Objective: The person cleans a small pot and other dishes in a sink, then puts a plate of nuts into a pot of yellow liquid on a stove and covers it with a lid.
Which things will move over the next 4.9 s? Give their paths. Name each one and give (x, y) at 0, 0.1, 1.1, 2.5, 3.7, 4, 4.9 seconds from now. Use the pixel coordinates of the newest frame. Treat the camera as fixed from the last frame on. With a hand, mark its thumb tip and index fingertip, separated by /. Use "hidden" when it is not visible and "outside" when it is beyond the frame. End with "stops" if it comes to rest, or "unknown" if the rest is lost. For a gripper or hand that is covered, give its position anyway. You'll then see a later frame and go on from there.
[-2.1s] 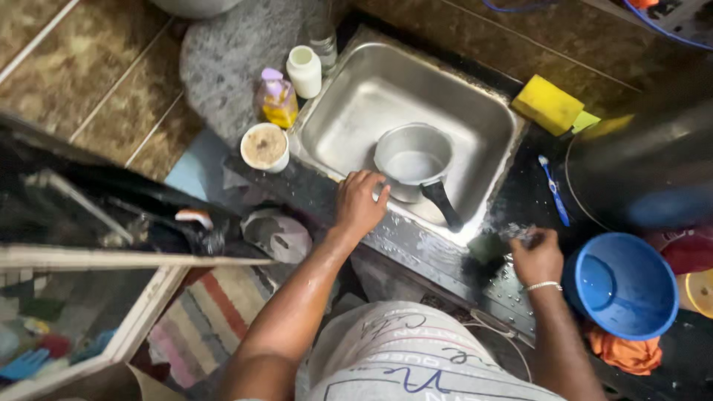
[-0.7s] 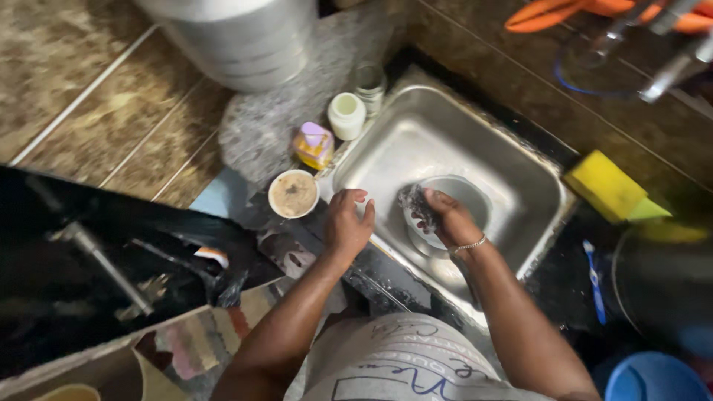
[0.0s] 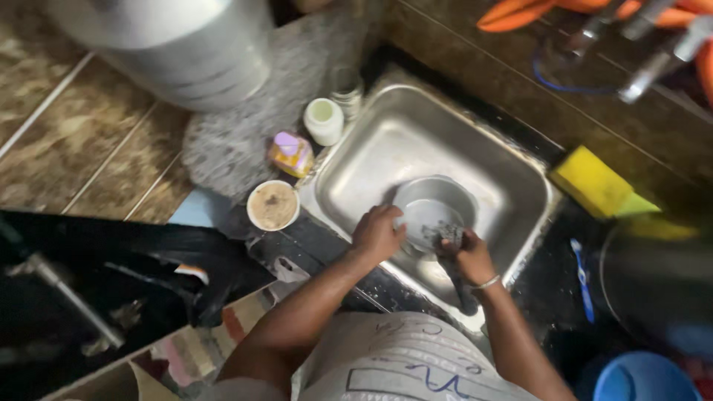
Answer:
steel wool scrubber: (444, 236) (425, 228) (421, 176) (476, 162) (260, 209) (263, 214) (314, 197)
left hand: (404, 226)/(400, 214) (383, 220)/(377, 213) (407, 187)/(400, 186) outside/(557, 39) (289, 237)/(224, 224) (257, 227)/(234, 211) (259, 238)/(228, 223)
right hand: (443, 239)/(445, 234) (424, 233)/(429, 225) (411, 186)/(416, 172) (469, 174)/(483, 163) (265, 217)/(264, 207) (255, 237)/(257, 230) (318, 182)/(313, 189)

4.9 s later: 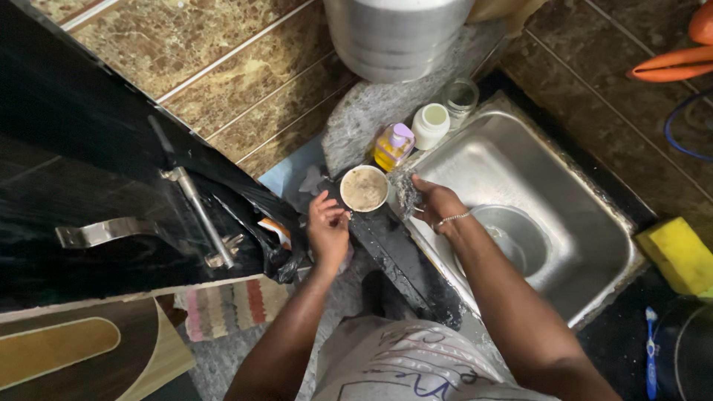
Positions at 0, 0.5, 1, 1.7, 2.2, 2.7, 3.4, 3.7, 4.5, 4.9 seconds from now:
small aluminium pot with black handle: (507, 242) (507, 242) (507, 242) (507, 242) (507, 242) (507, 242) (500, 246) (499, 244) (503, 212) (535, 218)
steel wool scrubber: (405, 192) (403, 183) (385, 192) (398, 194) (363, 188) (384, 196) (563, 273) (579, 279) (590, 292) (617, 290)
left hand: (349, 213)/(326, 191) (345, 202)/(349, 208) (354, 196)/(353, 198) (353, 207)/(356, 207) (357, 214)/(354, 201) (353, 210)/(348, 205) (478, 241)/(461, 243) (467, 238)/(456, 232) (514, 265)/(505, 269) (474, 247)/(474, 235)
right hand: (415, 179)/(406, 184) (397, 191)/(402, 184) (394, 201)/(397, 192) (409, 184)/(401, 185) (356, 207)/(362, 197) (387, 184)/(384, 186) (571, 273)/(569, 270) (580, 276)/(580, 273) (589, 291)/(593, 287) (613, 293)/(617, 287)

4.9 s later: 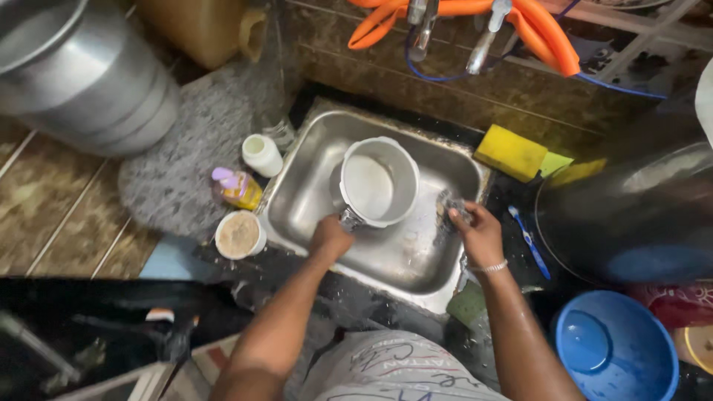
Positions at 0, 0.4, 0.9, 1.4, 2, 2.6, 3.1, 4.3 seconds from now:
small aluminium pot with black handle: (379, 183) (374, 251) (339, 298) (352, 282) (377, 275) (353, 289) (350, 296) (323, 290)
steel wool scrubber: (453, 208) (410, 233) (355, 285) (386, 290) (406, 272) (342, 307) hidden hidden
left hand: (346, 233)/(344, 222) (321, 300)/(321, 281) (281, 335)/(279, 324) (288, 315)/(297, 286) (299, 302)/(309, 273) (296, 329)/(301, 301) (296, 336)/(298, 332) (292, 344)/(284, 323)
right hand: (450, 212)/(454, 205) (403, 237)/(407, 223) (356, 285)/(352, 278) (380, 292)/(387, 284) (400, 277)/(406, 266) (342, 313)/(343, 302) (370, 310)/(358, 301) (323, 312)/(322, 309)

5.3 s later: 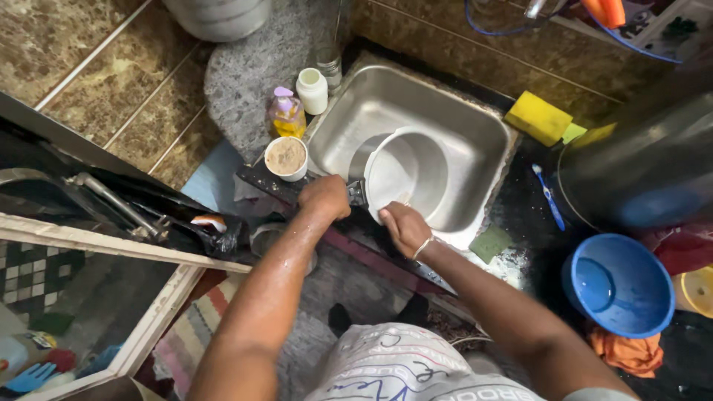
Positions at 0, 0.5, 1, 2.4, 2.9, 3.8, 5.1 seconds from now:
small aluminium pot with black handle: (399, 175) (415, 184) (408, 184) (431, 201) (425, 202) (417, 199) (404, 200)
left hand: (337, 213)/(336, 200) (349, 195)/(347, 197) (331, 183)/(334, 182) (419, 199)/(419, 170) (420, 206)/(431, 173) (412, 196)/(412, 168) (395, 175)/(392, 153)
right hand: (388, 213)/(394, 218) (377, 206)/(388, 199) (398, 250)/(396, 220) (414, 211)/(414, 205) (389, 214)/(392, 204) (392, 204)/(392, 200) (399, 208)/(402, 205)

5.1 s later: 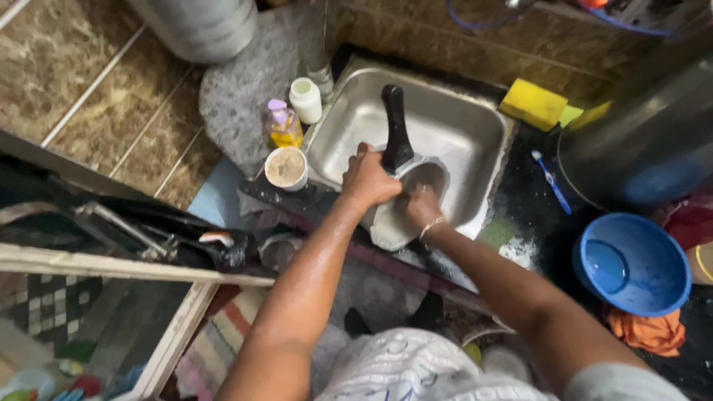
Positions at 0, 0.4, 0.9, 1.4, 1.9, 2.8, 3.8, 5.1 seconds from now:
small aluminium pot with black handle: (405, 200) (409, 201) (417, 193) (408, 182) (407, 194) (414, 192) (418, 187) (409, 186)
steel wool scrubber: hidden hidden (408, 218) (415, 200) (422, 185) hidden hidden hidden
left hand: (394, 177)/(390, 156) (398, 182)/(397, 159) (408, 169)/(408, 149) (403, 208)/(369, 163) (399, 199)/(398, 157) (411, 190)/(413, 152) (425, 191)/(432, 154) (397, 175)/(395, 143)
right hand: (403, 208)/(406, 206) (403, 239)/(392, 231) (414, 225)/(406, 215) (392, 230)/(386, 218) (414, 207)/(412, 200) (415, 209)/(416, 204) (430, 209)/(427, 203) (381, 223)/(382, 220)

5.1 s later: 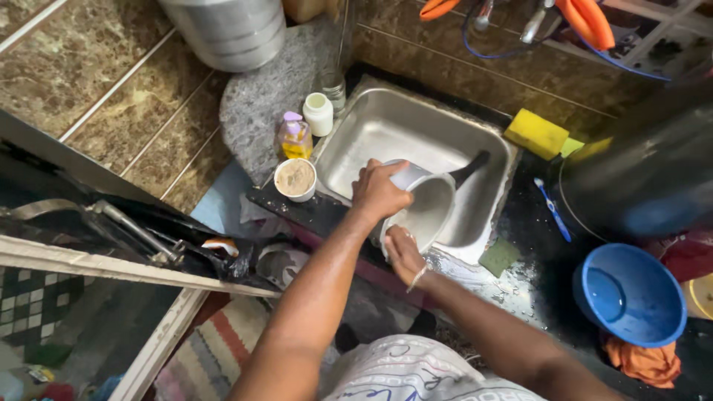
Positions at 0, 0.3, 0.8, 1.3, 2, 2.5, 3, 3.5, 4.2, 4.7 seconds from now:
small aluminium pot with black handle: (418, 205) (419, 196) (402, 177) (401, 186) (409, 188) (408, 182) (417, 203) (434, 180) (437, 157) (421, 152)
steel wool scrubber: hidden hidden hidden (407, 161) (385, 230) (392, 220) (463, 167) hidden hidden hidden
left hand: (407, 194)/(406, 163) (419, 208)/(400, 162) (387, 185)/(375, 137) (392, 171)/(387, 131) (389, 172)/(379, 138) (382, 171)/(369, 142) (390, 176)/(393, 155) (420, 190)/(386, 181) (483, 17)/(471, 19) (478, 2)/(470, 13)
right hand: (385, 240)/(386, 237) (401, 251)/(396, 242) (360, 225)/(364, 201) (405, 203)/(406, 193) (393, 232)/(387, 226) (393, 230)/(391, 225) (458, 190)/(463, 176) (465, 199)/(473, 195) (468, 177)/(480, 174) (454, 174)/(458, 171)

